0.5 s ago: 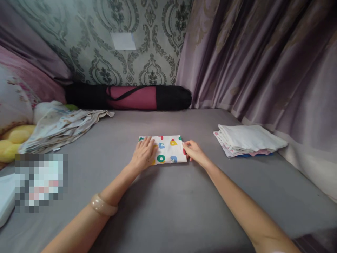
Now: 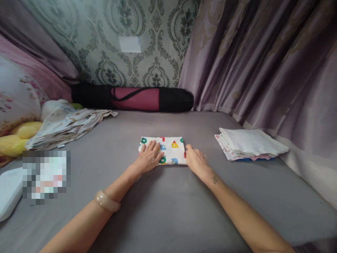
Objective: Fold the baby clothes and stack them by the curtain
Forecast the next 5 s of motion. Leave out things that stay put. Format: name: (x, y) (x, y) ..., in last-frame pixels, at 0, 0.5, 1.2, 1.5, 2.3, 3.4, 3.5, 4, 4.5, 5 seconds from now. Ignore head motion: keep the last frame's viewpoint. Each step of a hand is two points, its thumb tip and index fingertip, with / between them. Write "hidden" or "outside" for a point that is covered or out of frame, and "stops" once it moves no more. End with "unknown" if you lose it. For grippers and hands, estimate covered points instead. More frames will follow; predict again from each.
left hand: (162, 152)/(160, 143) (160, 147)/(159, 139) (155, 145)/(149, 139) (154, 145)/(149, 139) (160, 147)/(159, 141) (162, 148)/(159, 141) (161, 147)/(157, 138) (155, 144)/(149, 137) (148, 140)/(147, 137) (148, 142)/(148, 140)
right hand: (187, 152)/(184, 150) (163, 148)/(162, 139) (173, 144)/(176, 138) (174, 144)/(178, 139) (165, 148)/(164, 139) (166, 148)/(165, 139) (168, 146)/(168, 137) (173, 143)/(177, 136) (177, 140)/(175, 136) (177, 143)/(176, 140)

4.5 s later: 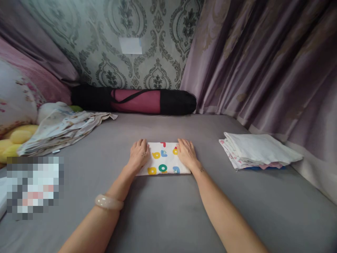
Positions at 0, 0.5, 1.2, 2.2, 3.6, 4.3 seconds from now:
white baby garment with colorful letters: (163, 158) (163, 159) (165, 144) (163, 154) stops
left hand: (148, 146)/(147, 142) (148, 149)/(148, 146) (146, 135)/(145, 125) (149, 153)/(151, 154) (163, 149)/(161, 142) (155, 148)/(151, 141)
right hand: (178, 146)/(177, 141) (179, 149)/(178, 146) (185, 139)/(181, 134) (178, 153)/(179, 158) (166, 150)/(164, 141) (174, 148)/(176, 139)

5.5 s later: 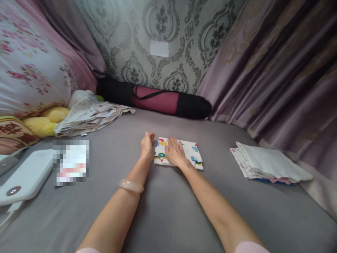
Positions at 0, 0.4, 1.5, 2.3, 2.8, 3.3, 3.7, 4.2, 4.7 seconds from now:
white baby garment with colorful letters: (179, 153) (179, 153) (179, 153) (179, 153) (179, 154) (182, 154) (179, 156) (184, 154) (240, 162)
left hand: (147, 133)/(155, 133) (146, 133)/(154, 133) (179, 149)/(176, 139) (171, 147)/(166, 141) (165, 147)/(160, 142) (165, 150)/(158, 153) (163, 150)/(159, 151) (167, 146)/(168, 146) unknown
right hand: (168, 145)/(170, 138) (158, 147)/(161, 139) (185, 150)/(183, 141) (189, 150)/(192, 144) unknown

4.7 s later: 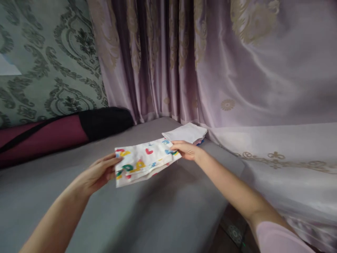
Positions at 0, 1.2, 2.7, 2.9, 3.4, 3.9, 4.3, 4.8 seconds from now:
white baby garment with colorful letters: (146, 160) (183, 129) (79, 174) stops
right hand: (168, 151)/(166, 146) (187, 128)/(187, 125) (188, 127)/(189, 126) (180, 129)/(181, 125) (162, 138)/(163, 131) (123, 190)/(126, 175) stops

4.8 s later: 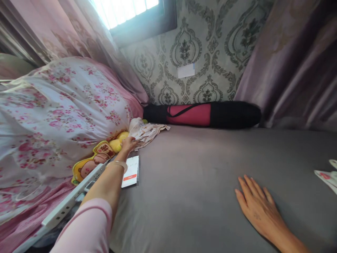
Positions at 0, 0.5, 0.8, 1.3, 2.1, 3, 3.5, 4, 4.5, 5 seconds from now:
white lion-print baby shirt: (147, 134) (148, 134) (159, 129) (184, 151) (207, 152) (264, 171) (216, 173) (215, 175) (219, 174) (220, 175)
left hand: (139, 140)/(136, 140) (140, 130)/(141, 131) (160, 123)/(163, 124) (212, 157)/(211, 163) (213, 164)/(205, 170) (201, 149)/(208, 144) (196, 154)/(197, 150) (195, 151)/(195, 153) (201, 152)/(199, 154) (202, 150)/(197, 154)
right hand: (239, 192)/(240, 180) (240, 193)/(240, 180) (240, 193)/(240, 180) (237, 190)/(234, 176) (224, 143)/(224, 143) (277, 148)/(276, 136) (256, 175)/(249, 170) (246, 169)/(242, 170) (245, 158)/(243, 161) (246, 167)/(248, 167)

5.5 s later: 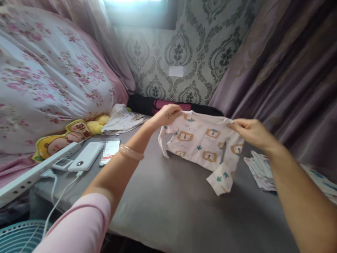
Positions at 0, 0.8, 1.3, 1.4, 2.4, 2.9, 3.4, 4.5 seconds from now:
white lion-print baby shirt: (199, 141) (207, 130) (213, 126) (212, 133) (207, 133) (208, 132) (210, 188) (185, 176)
left hand: (183, 112)/(182, 115) (192, 86)/(191, 91) (200, 91)/(199, 95) (200, 91)/(199, 96) (192, 98)/(193, 100) (187, 102)/(187, 97) (184, 109)/(181, 107) (175, 140)/(172, 141)

